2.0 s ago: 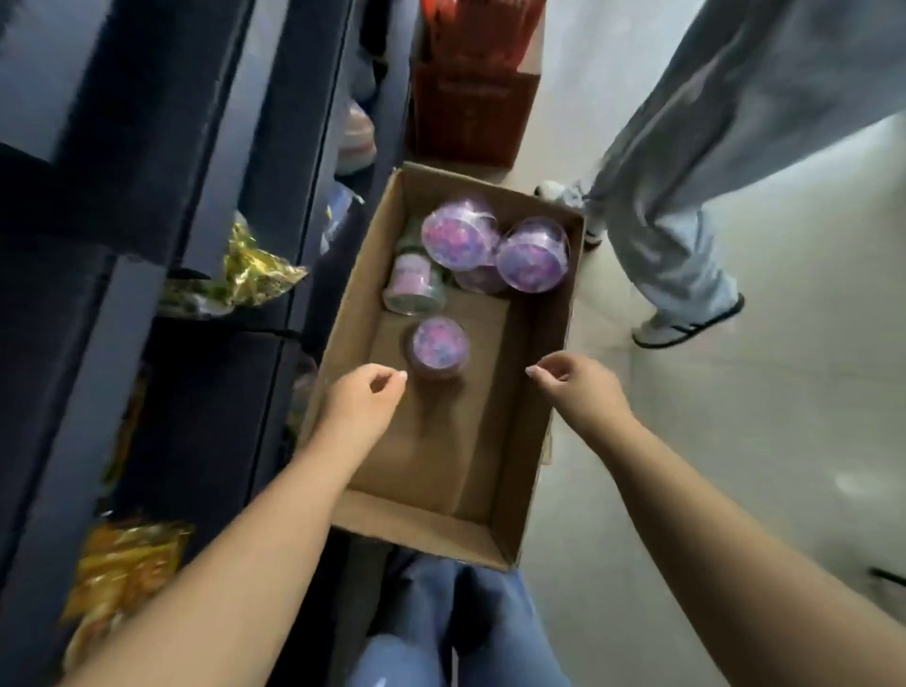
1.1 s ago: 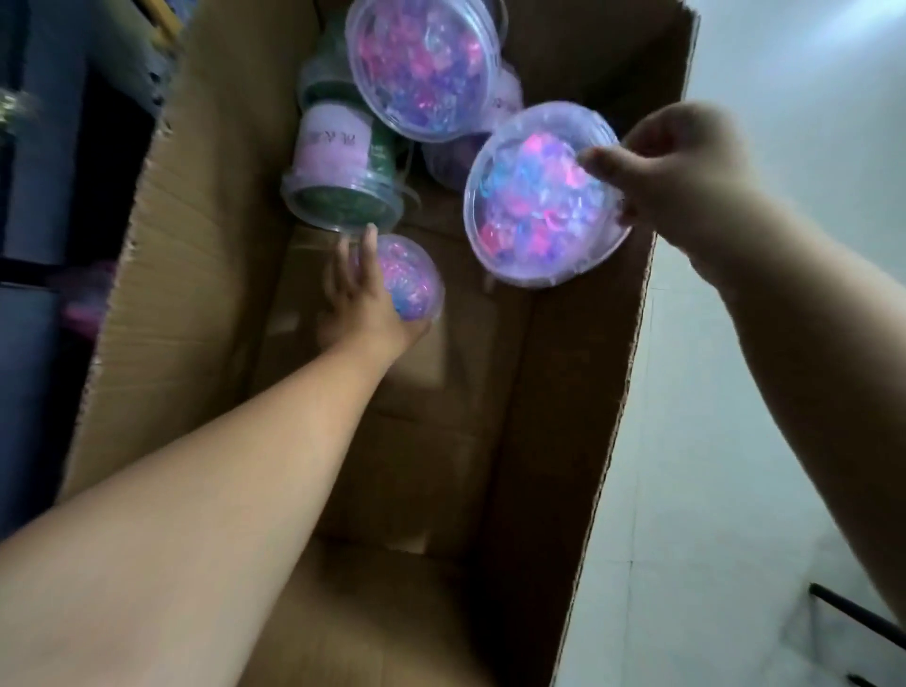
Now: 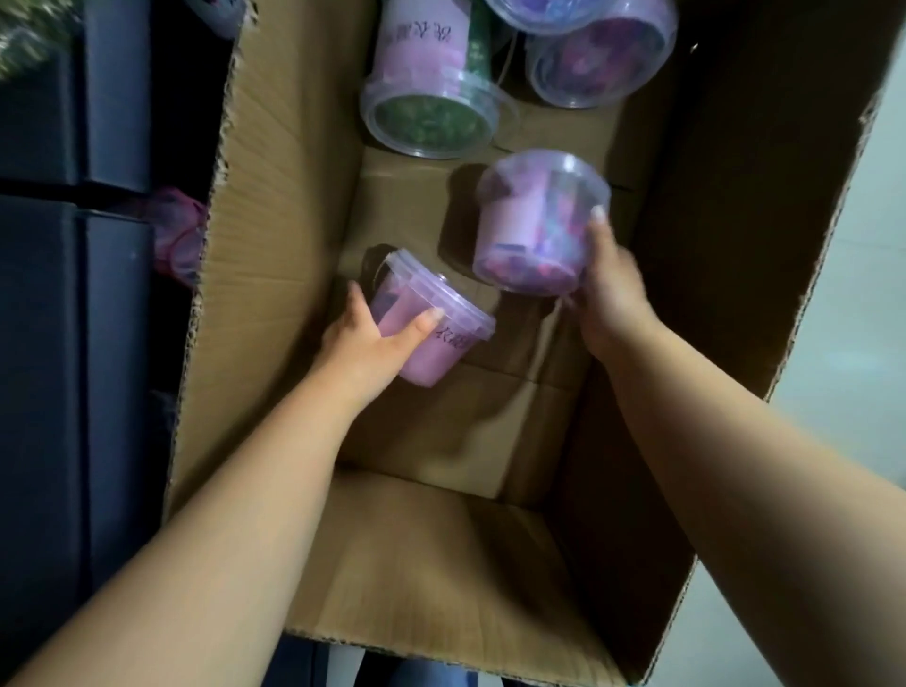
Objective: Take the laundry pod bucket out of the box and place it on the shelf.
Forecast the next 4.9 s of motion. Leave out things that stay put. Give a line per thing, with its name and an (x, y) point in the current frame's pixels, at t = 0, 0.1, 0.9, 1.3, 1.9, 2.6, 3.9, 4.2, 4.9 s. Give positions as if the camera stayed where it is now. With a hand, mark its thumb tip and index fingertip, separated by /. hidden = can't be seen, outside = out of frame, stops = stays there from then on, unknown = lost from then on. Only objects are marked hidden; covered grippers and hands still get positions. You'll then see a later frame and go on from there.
pink-labelled bucket of purple laundry pods: (429, 320) (425, 317) (414, 314) (395, 322) hidden hidden hidden hidden hidden
pink-labelled bucket of pink and blue laundry pods: (538, 222) (571, 227) (560, 272) (624, 259) hidden hidden hidden hidden hidden
left hand: (430, 305)/(351, 273) (418, 290)/(357, 268) (458, 325)/(371, 293) (427, 313)/(362, 312) unknown
right hand: (581, 197)/(570, 242) (633, 222)/(611, 238) (522, 277)/(619, 261) (584, 266)/(579, 283) unknown

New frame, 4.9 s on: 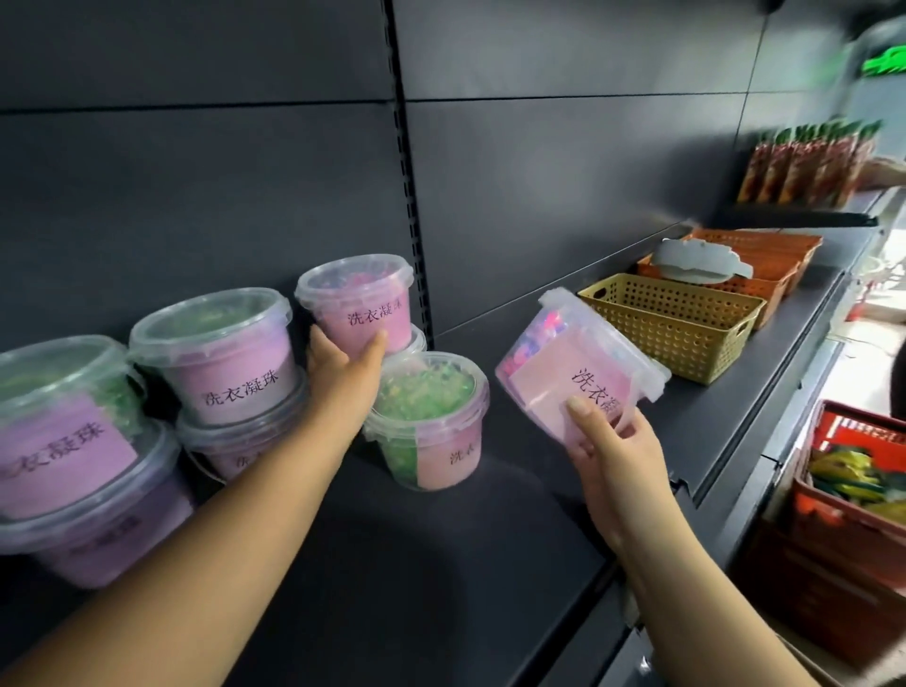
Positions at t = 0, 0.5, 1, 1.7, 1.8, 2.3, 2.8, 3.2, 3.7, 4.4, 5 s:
pink-labelled bucket of purple laundry pods: (358, 306) (336, 307) (336, 307) (336, 307) (336, 307) hidden hidden hidden hidden hidden hidden
pink-labelled bucket of pink and blue laundry pods: (579, 373) (420, 332) (415, 343) (425, 338) (425, 338) hidden hidden hidden hidden hidden hidden
left hand: (380, 323)/(314, 315) (441, 443)/(392, 393) (442, 440)/(389, 392) (418, 441)/(374, 406) (420, 446)/(400, 422) outside outside outside outside outside outside
right hand: (581, 403)/(564, 372) (424, 382)/(427, 326) (451, 394)/(428, 344) (506, 394)/(507, 383) (572, 420)/(565, 414) outside outside outside outside outside outside

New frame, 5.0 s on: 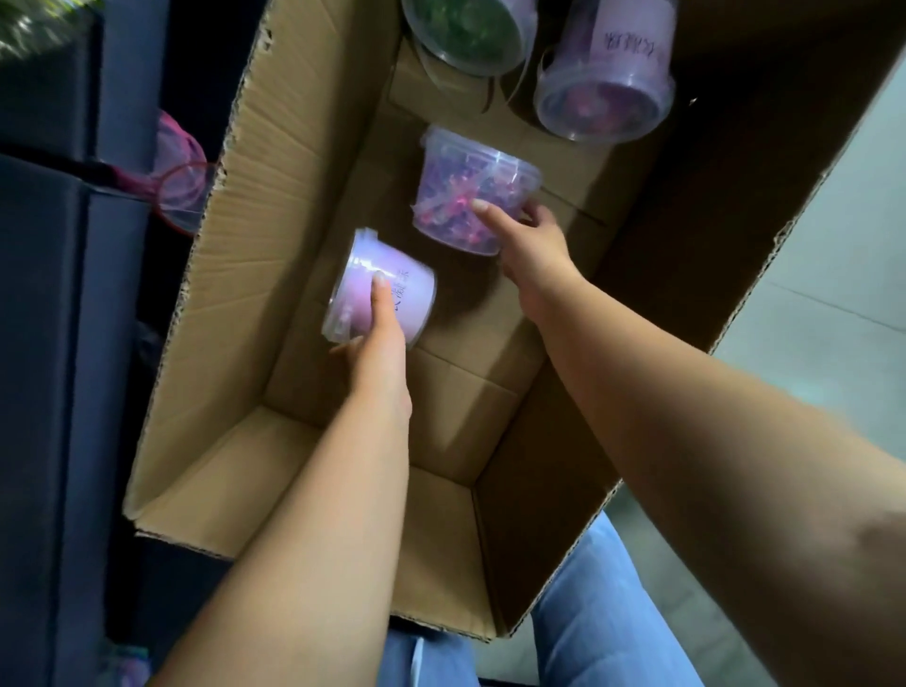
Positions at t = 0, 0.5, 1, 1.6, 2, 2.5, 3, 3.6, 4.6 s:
pink-labelled bucket of multicoloured laundry pods: (474, 194) (422, 175) (466, 220) (440, 220) (441, 205) (429, 193) (481, 216) (523, 178) hidden
pink-labelled bucket of green laundry pods: (381, 292) (351, 291) (377, 283) (356, 284) (355, 279) (357, 276) (377, 274) (360, 240) hidden
left hand: (376, 273)/(338, 333) (357, 268)/(269, 312) (389, 268)/(285, 300) (363, 300)/(333, 328) (353, 292)/(340, 319) (376, 298)/(356, 311) (391, 248)/(328, 267) (319, 208)/(341, 221) unknown
right hand: (467, 204)/(507, 199) (407, 220)/(457, 199) (470, 231)/(508, 196) (426, 193)/(494, 206) (463, 195)/(488, 208) (438, 163)/(429, 198) (468, 198)/(534, 161) (531, 138)/(558, 109) unknown

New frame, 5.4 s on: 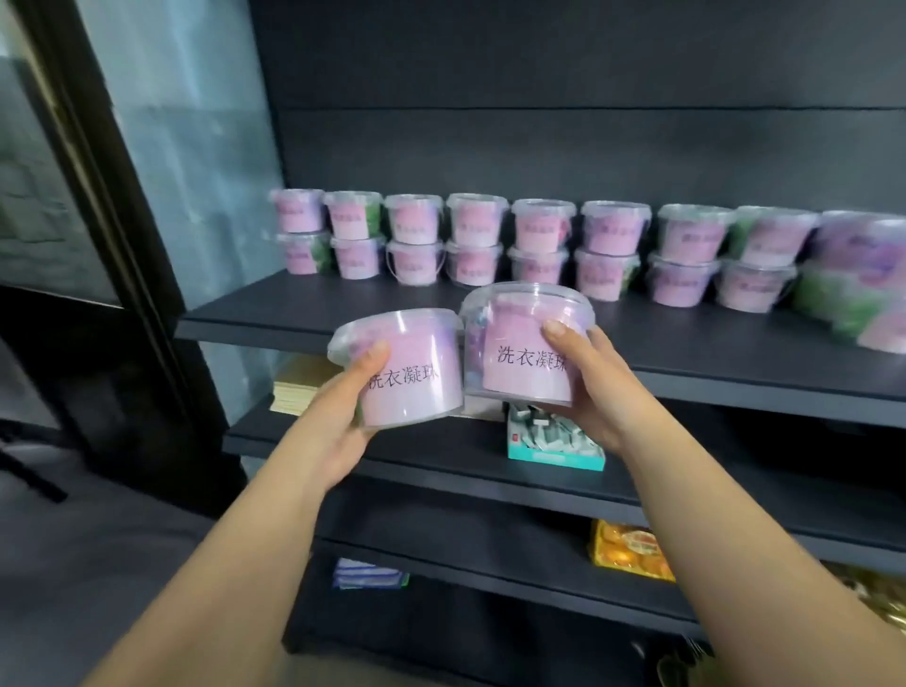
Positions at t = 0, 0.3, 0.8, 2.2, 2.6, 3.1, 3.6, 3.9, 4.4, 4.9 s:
pink-labelled bucket of multicoloured laundry pods: (525, 344) (420, 303) (366, 268) (317, 254) (255, 220) (263, 225) (259, 222) (259, 222) hidden hidden
pink-labelled bucket of green laundry pods: (399, 367) (312, 320) (287, 277) (270, 268) (263, 275) (265, 275) (264, 272) (264, 272) hidden hidden
left hand: (388, 348)/(401, 344) (311, 301)/(318, 310) (290, 263)/(288, 271) (270, 295)/(257, 253) (262, 293)/(264, 263) (263, 292)/(266, 262) (241, 283)/(246, 274) (318, 291)/(326, 293) (613, 487)/(617, 498) outside
right hand: (545, 327)/(539, 319) (428, 285)/(431, 279) (366, 248)/(375, 248) (294, 233)/(336, 244) (235, 213)/(279, 191) (255, 232)/(279, 200) (269, 246)/(302, 216) (357, 287)/(362, 288) (699, 551)/(706, 590) outside

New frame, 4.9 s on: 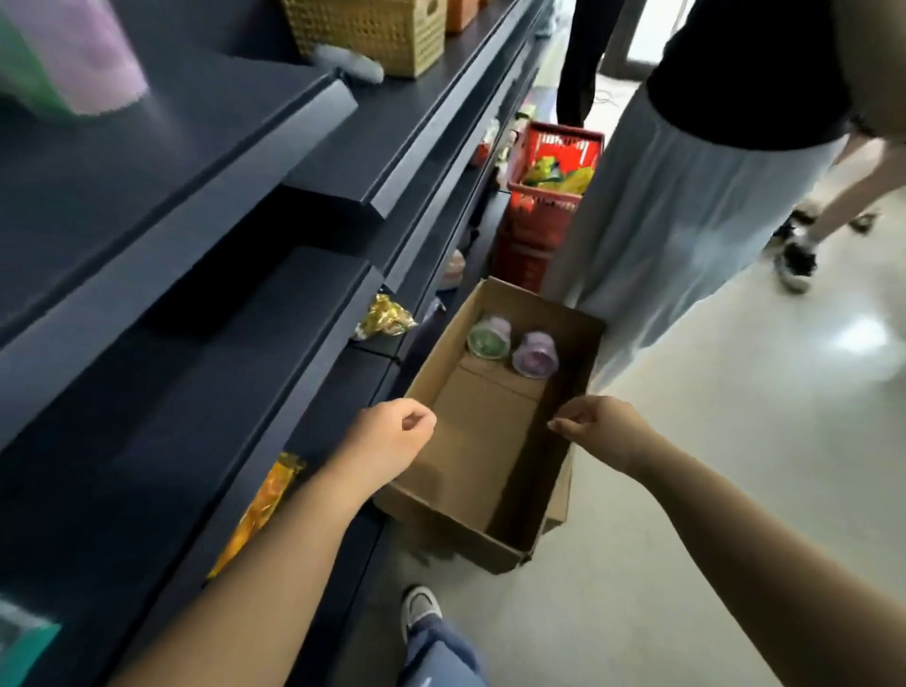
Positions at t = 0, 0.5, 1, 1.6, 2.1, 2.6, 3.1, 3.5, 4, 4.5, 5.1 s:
pink-labelled bucket of pink and purple laundry pods: (535, 356) (535, 356) (532, 349) (529, 362) (492, 371) (499, 377) (474, 392) (459, 431) (454, 428) (467, 412) (502, 324)
pink-labelled bucket of green laundry pods: (490, 339) (490, 339) (490, 339) (490, 339) (490, 339) (490, 339) (488, 334) (504, 355) (505, 367) (519, 397) (555, 309)
left hand: (430, 414)/(440, 418) (478, 355)/(483, 359) (453, 346)/(438, 339) (455, 356)/(425, 345) (512, 344)/(467, 336) (500, 338)/(481, 363) (472, 358)/(458, 381) (458, 399)/(434, 413) (453, 392)/(440, 422) (464, 381)/(456, 400) (543, 291)/(499, 308)
right hand: (547, 414)/(549, 413) (569, 345)/(568, 350) (531, 349)/(538, 329) (534, 348)/(542, 354) (518, 346)/(519, 362) (509, 346)/(501, 364) (491, 326)/(503, 325) (500, 356)/(502, 359) (496, 359)/(503, 360) (514, 375)/(511, 397) (568, 281)/(549, 306)

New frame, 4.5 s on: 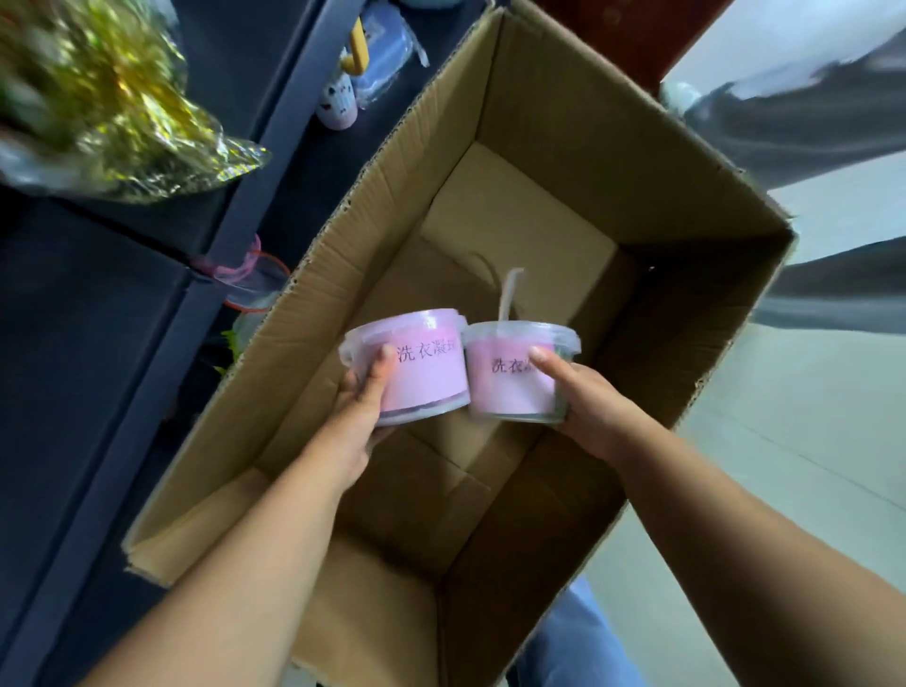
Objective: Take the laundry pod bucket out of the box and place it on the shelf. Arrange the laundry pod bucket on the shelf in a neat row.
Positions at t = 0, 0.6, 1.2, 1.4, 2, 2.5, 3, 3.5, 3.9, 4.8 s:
pink-labelled bucket of green laundry pods: (518, 371) outside hidden hidden hidden hidden hidden hidden hidden hidden

